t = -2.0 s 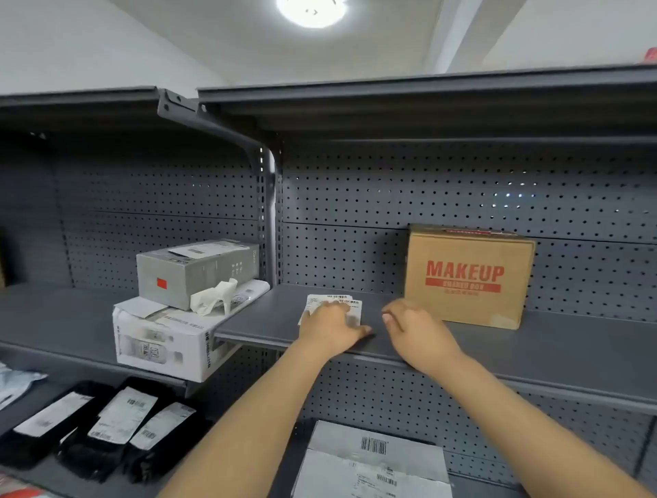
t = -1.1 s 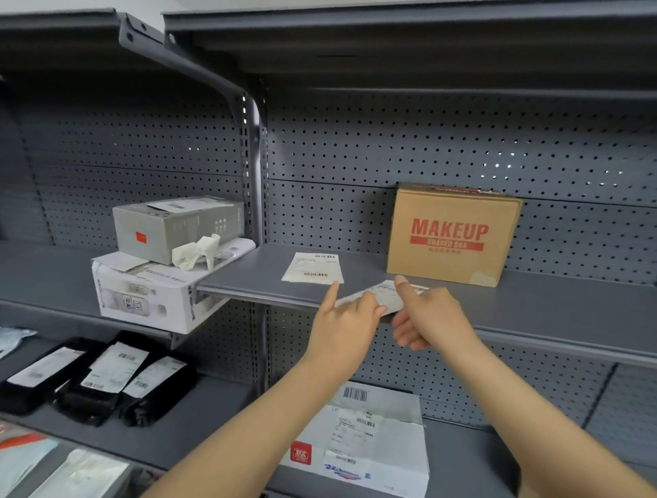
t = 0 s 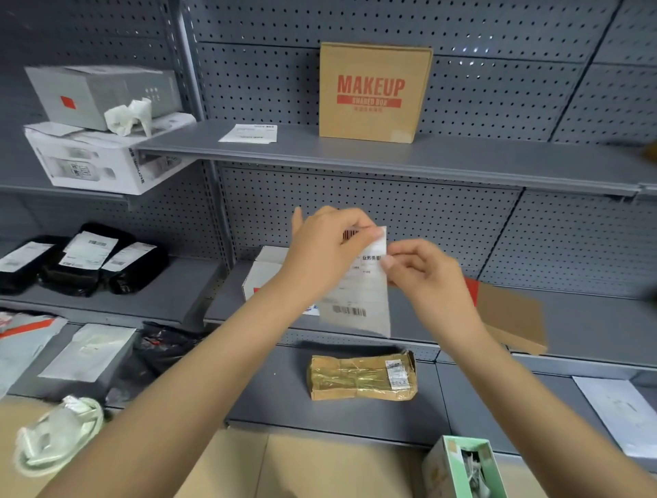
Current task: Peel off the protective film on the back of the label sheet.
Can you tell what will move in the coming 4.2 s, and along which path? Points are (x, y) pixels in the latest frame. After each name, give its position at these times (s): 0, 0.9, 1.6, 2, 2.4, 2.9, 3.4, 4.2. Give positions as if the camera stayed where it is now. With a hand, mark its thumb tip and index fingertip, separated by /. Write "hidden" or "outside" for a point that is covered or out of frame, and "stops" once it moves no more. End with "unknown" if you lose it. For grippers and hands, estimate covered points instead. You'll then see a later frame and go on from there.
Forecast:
white printed shipping label: (358, 281) (369, 317) (367, 319) (392, 260) (395, 262) (398, 267) (387, 300) (361, 268)
translucent label backing film: hidden hidden hidden hidden hidden hidden (403, 285) (402, 265)
left hand: (383, 224)/(377, 238) (414, 266)/(398, 236) (408, 280)/(403, 276) (403, 279)/(403, 282) (397, 280)/(399, 288) (391, 273)/(398, 280) (371, 260)/(380, 269) (328, 252)/(339, 255)
right hand: (382, 257)/(383, 253) (413, 267)/(410, 275) (408, 275)/(404, 281) (410, 277)/(405, 279) (406, 281)/(400, 285) (406, 284)/(401, 288) (419, 279)/(413, 285) (436, 278)/(432, 282)

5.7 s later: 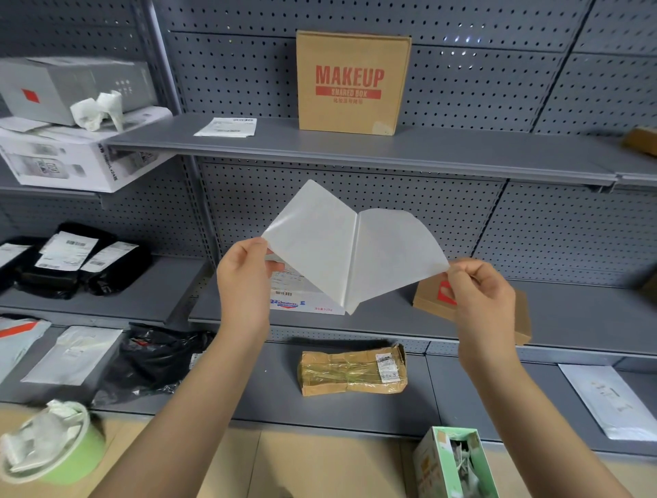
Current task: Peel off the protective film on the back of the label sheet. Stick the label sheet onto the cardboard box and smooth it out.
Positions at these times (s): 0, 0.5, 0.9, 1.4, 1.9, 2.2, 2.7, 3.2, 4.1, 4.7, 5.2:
white printed shipping label: (313, 242) (303, 236) (301, 242) (296, 243) (289, 241) (294, 262) (380, 256) (469, 303) (452, 404) (428, 394) (429, 388)
translucent label backing film: (392, 254) (397, 253) (408, 262) (423, 274) (465, 279) (503, 292) (571, 326) (613, 387) (505, 469) (467, 460) hidden
left hand: (262, 245)/(274, 245) (245, 243)/(254, 242) (236, 241)/(246, 239) (229, 239)/(237, 234) (236, 236)/(244, 233) (272, 234)/(280, 235) (367, 238)/(373, 242) (463, 278)/(472, 283) (451, 382)/(453, 387) (425, 382)/(427, 387) (424, 372)/(430, 374)
right hand: (450, 272)/(447, 271) (462, 272)/(457, 269) (479, 276)/(475, 274) (499, 288)/(496, 286) (523, 297)/(520, 294) (541, 308)/(538, 307) (614, 355)/(608, 354) (645, 431)/(635, 426) (522, 483)/(521, 485) (473, 483)/(468, 483) (452, 413)/(458, 417)

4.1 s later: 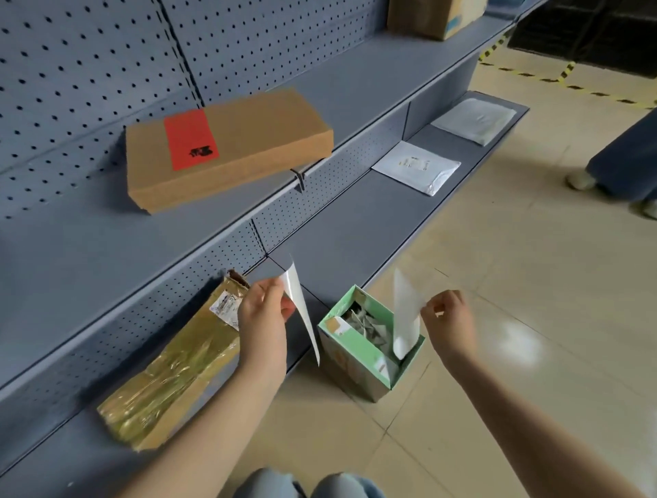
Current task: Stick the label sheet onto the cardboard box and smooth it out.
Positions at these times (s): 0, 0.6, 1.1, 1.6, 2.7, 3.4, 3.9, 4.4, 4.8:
white printed shipping label: (302, 310) (273, 316) (255, 321) (167, 272) hidden hidden hidden hidden hidden
translucent label backing film: (407, 313) (367, 324) hidden hidden hidden hidden hidden hidden hidden
left hand: (279, 280)/(285, 285) (258, 305)/(264, 309) (232, 304)/(241, 299) (120, 259)/(139, 250) unknown
right hand: (428, 309)/(429, 312) (385, 339)/(381, 343) (314, 316)/(326, 311) (208, 270)/(209, 265) unknown

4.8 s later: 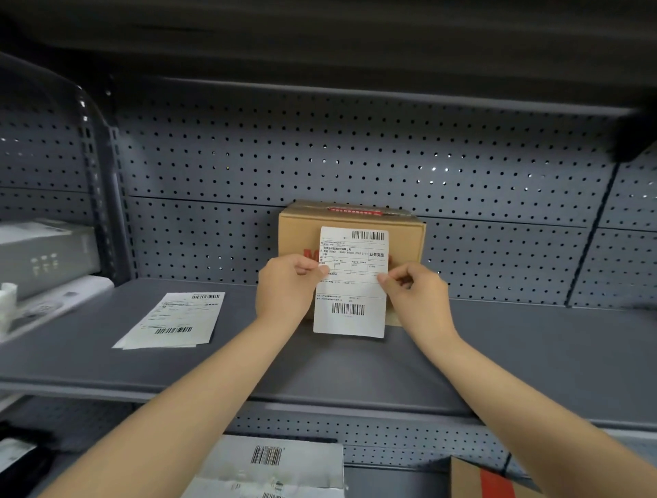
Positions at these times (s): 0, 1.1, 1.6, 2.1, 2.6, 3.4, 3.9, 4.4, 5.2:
left hand: (326, 265)/(322, 267) (325, 258)/(320, 270) (313, 304)/(339, 283) (302, 304)/(325, 274) (297, 288)/(332, 249) (290, 298)/(328, 260) (294, 315)/(329, 285) (328, 332)/(335, 300) (329, 341)/(328, 318)
right hand: (382, 273)/(385, 283) (377, 268)/(382, 279) (379, 298)/(357, 279) (400, 304)/(376, 275) (421, 299)/(387, 259) (411, 305)/(377, 265) (418, 334)/(379, 298) (378, 341)/(371, 328) (368, 340)/(358, 316)

